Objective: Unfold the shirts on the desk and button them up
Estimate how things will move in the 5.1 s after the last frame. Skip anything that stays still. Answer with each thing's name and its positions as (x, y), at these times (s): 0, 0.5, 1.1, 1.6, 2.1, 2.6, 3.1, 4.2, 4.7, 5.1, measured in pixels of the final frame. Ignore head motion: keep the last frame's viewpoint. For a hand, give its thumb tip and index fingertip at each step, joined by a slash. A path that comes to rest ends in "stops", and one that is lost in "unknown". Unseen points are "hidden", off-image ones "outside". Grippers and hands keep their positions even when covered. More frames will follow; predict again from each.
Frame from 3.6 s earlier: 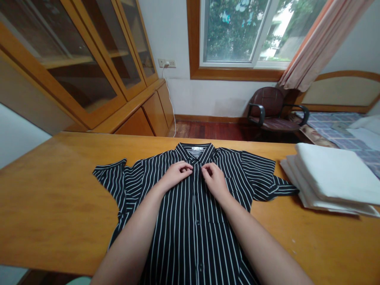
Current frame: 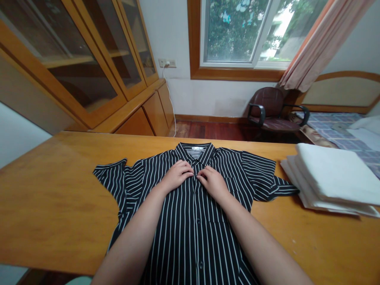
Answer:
black shirt with white stripes: (195, 207) (195, 207) (195, 207) (195, 207) (195, 207) (196, 207) (197, 205) (192, 199) (191, 205) (192, 209)
left hand: (193, 173)/(194, 174) (194, 172)/(195, 175) (193, 172)/(194, 175) (193, 172)/(194, 175) (193, 170)/(195, 172) (189, 167)/(191, 159) (191, 167)/(189, 157) (184, 165)/(183, 156) (182, 167)/(188, 165) (198, 172)/(203, 172)
right hand: (198, 176)/(198, 177) (201, 173)/(199, 176) (201, 172)/(199, 175) (200, 172)/(199, 175) (202, 170)/(199, 170) (204, 174)/(203, 169) (208, 178)/(208, 166) (263, 184)/(266, 181) (266, 171)/(267, 166) (245, 162)/(244, 158)

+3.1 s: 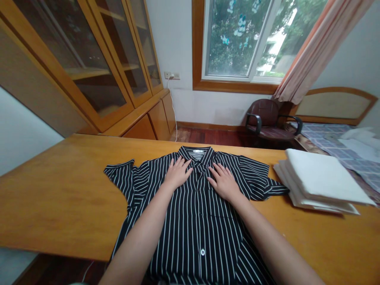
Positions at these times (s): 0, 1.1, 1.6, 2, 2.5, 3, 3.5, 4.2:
black shirt with white stripes: (198, 203) (193, 199) (193, 202) (195, 202) (192, 202) stops
left hand: (192, 169)/(191, 160) (186, 167)/(185, 159) (185, 168)/(190, 166) (199, 172)/(204, 173) (201, 172)/(205, 171) (209, 172)/(209, 174) (207, 170)/(207, 173) (207, 171)/(206, 175)
right hand: (208, 179)/(208, 168) (258, 186)/(261, 182) (259, 172)/(261, 168) (240, 162)/(240, 160) (218, 175)/(216, 168) (214, 169)/(215, 165) (212, 175)/(210, 174) (212, 176)/(206, 177)

